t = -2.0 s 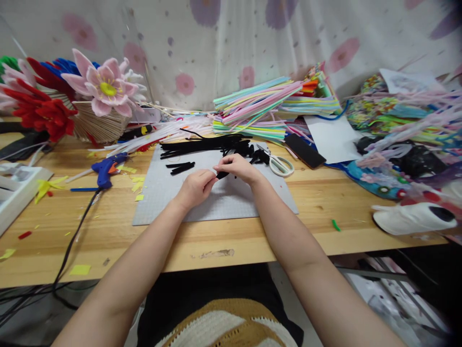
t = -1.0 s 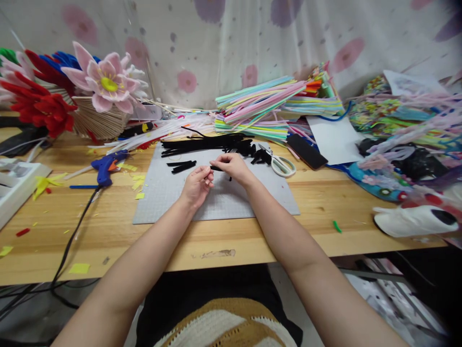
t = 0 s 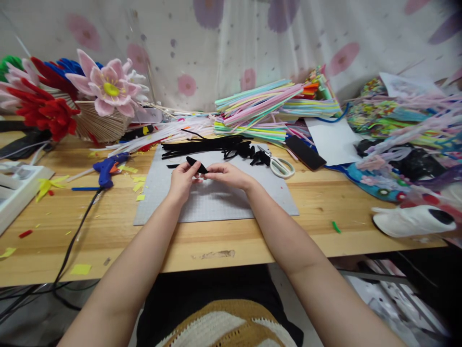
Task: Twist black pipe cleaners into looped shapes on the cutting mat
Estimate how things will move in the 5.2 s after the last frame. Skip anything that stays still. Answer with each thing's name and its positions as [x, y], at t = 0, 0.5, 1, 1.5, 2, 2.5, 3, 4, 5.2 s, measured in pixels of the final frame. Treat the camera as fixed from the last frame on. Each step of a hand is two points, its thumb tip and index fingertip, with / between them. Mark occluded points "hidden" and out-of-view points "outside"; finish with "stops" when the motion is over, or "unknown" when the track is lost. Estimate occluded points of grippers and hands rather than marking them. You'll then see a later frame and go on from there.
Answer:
left hand: [203, 162]/[200, 167] [206, 165]/[200, 171] [204, 163]/[200, 169] [204, 165]/[196, 173] [207, 169]/[200, 171] [202, 168]/[196, 168] [191, 161]/[190, 162] [198, 159]/[198, 162] [200, 163]/[198, 164]
right hand: [204, 176]/[207, 180] [197, 177]/[202, 182] [199, 174]/[203, 179] [201, 183]/[203, 187] [202, 186]/[204, 188] [203, 187]/[203, 187] [204, 183]/[200, 185] [202, 179]/[203, 180] [201, 178]/[203, 183]

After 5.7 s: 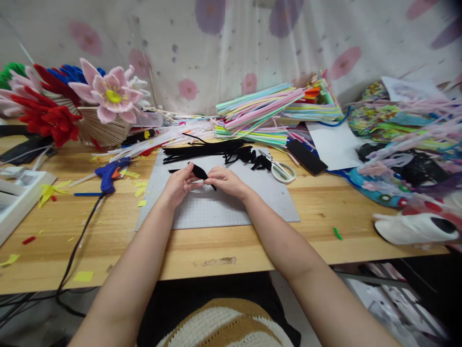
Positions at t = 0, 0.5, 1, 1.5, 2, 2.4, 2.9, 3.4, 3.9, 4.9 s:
black pipe cleaner leaf shape: [199, 173] [198, 175] [197, 176] [197, 177] [198, 173] [199, 171] [202, 166] [202, 164] [212, 159] [231, 142]
left hand: [196, 165]/[199, 171] [201, 170]/[198, 173] [201, 170]/[195, 175] [198, 168]/[192, 176] [198, 170]/[192, 172] [199, 168]/[197, 166] [193, 152]/[205, 160] [209, 170]/[208, 163] [204, 152]/[204, 157] [227, 143]/[225, 143]
right hand: [203, 182]/[206, 187] [202, 185]/[208, 191] [200, 187]/[209, 191] [201, 187]/[207, 191] [201, 183]/[206, 188] [202, 180]/[206, 185] [207, 176]/[209, 181] [209, 174]/[210, 177] [217, 168]/[216, 170] [251, 162]/[247, 165]

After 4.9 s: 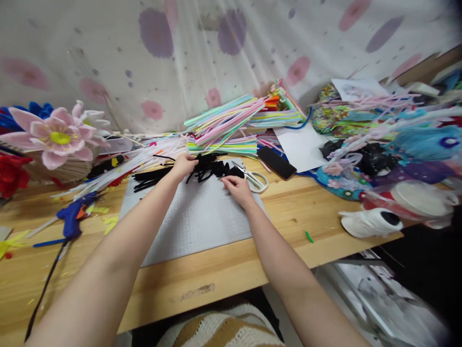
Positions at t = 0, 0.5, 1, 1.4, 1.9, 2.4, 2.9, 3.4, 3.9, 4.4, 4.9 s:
long black pipe cleaner: hidden hidden hidden hidden hidden [172, 170] [169, 173] [139, 175] [133, 139] [169, 160] [168, 166]
left hand: [198, 162]/[198, 161] [199, 178]/[193, 169] [200, 176]/[192, 169] [163, 183]/[162, 182] [156, 188]/[154, 187] [145, 178]/[148, 176] [144, 178]/[144, 177] [94, 184]/[98, 187] [141, 185]/[147, 189] [169, 201]/[170, 199] [177, 206]/[175, 196]
right hand: [223, 180]/[220, 182] [220, 182]/[218, 185] [220, 182]/[217, 184] [218, 184]/[216, 186] [218, 188]/[214, 185] [217, 188]/[213, 186] [193, 182]/[189, 174] [175, 172]/[177, 173] [154, 168]/[156, 173] [178, 190]/[181, 194] [175, 200]/[178, 200]

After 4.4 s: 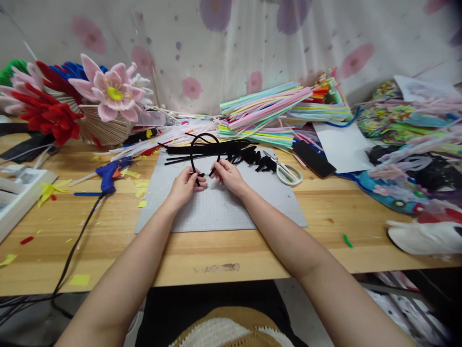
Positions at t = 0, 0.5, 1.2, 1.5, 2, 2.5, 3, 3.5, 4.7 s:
long black pipe cleaner: [205, 134] [203, 140] [201, 143] [201, 145] [213, 176] [218, 174] [219, 176] [220, 177] [155, 159]
left hand: [199, 174]/[199, 174] [206, 181]/[204, 172] [209, 186]/[206, 172] [210, 188]/[205, 168] [211, 191]/[207, 173] [210, 194]/[211, 177] [212, 197]/[214, 177] [214, 198]/[214, 177] [174, 164]/[173, 163]
right hand: [211, 164]/[212, 170] [205, 174]/[208, 176] [202, 178]/[207, 181] [204, 182]/[198, 180] [214, 162]/[215, 167] [228, 148]/[225, 157] [229, 148]/[227, 156] [229, 152]/[228, 156] [202, 177]/[200, 175]

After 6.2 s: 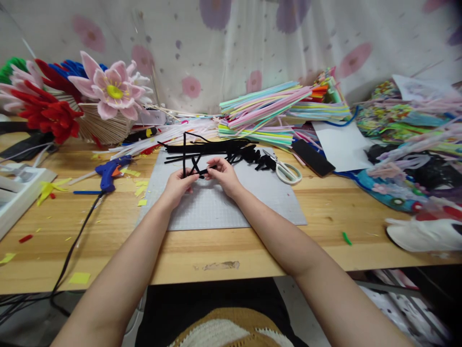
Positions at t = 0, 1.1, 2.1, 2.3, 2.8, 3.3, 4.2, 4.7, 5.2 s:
long black pipe cleaner: [185, 161] [192, 159] [191, 164] [191, 166] [191, 168] [193, 169] [175, 168] [173, 168] [173, 161]
short black pipe cleaner piece: [205, 171] [209, 171] [208, 168] [208, 169] [210, 170] [202, 177] [202, 174] [197, 191] [191, 188]
left hand: [201, 176]/[197, 175] [202, 169]/[203, 175] [199, 167]/[202, 169] [201, 165]/[204, 174] [199, 165]/[204, 165] [202, 165]/[205, 170] [189, 162]/[186, 166] [187, 161]/[183, 165] [178, 153]/[182, 160]
right hand: [207, 170]/[209, 163] [212, 167]/[212, 159] [214, 164]/[216, 159] [214, 166]/[211, 160] [218, 167]/[215, 162] [202, 185]/[197, 166] [201, 182]/[201, 171] [193, 181]/[195, 171] [189, 177]/[189, 179]

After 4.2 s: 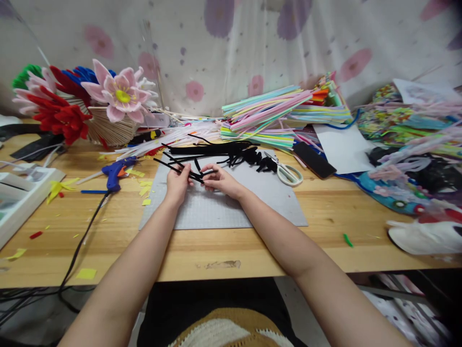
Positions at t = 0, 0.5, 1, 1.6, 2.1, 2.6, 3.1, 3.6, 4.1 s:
long black pipe cleaner: [178, 169] [176, 169] [177, 162] [175, 169] [181, 168] [200, 155] [187, 162] [172, 169] hidden
short black pipe cleaner piece: [204, 174] [199, 191] [194, 188] hidden hidden hidden hidden hidden hidden
left hand: [192, 163]/[189, 167] [190, 162]/[186, 166] [182, 155]/[186, 161] [154, 152]/[159, 157] [141, 137]/[149, 143] [160, 122]/[167, 124] [163, 129]/[162, 127] [141, 133]/[140, 130] [165, 136]/[179, 144]
right hand: [203, 182]/[204, 172] [196, 182]/[197, 172] [192, 178]/[192, 180] [193, 181]/[202, 192] [196, 181]/[202, 191] [207, 157]/[211, 177] [195, 172]/[203, 187] [183, 185]/[193, 199] unknown

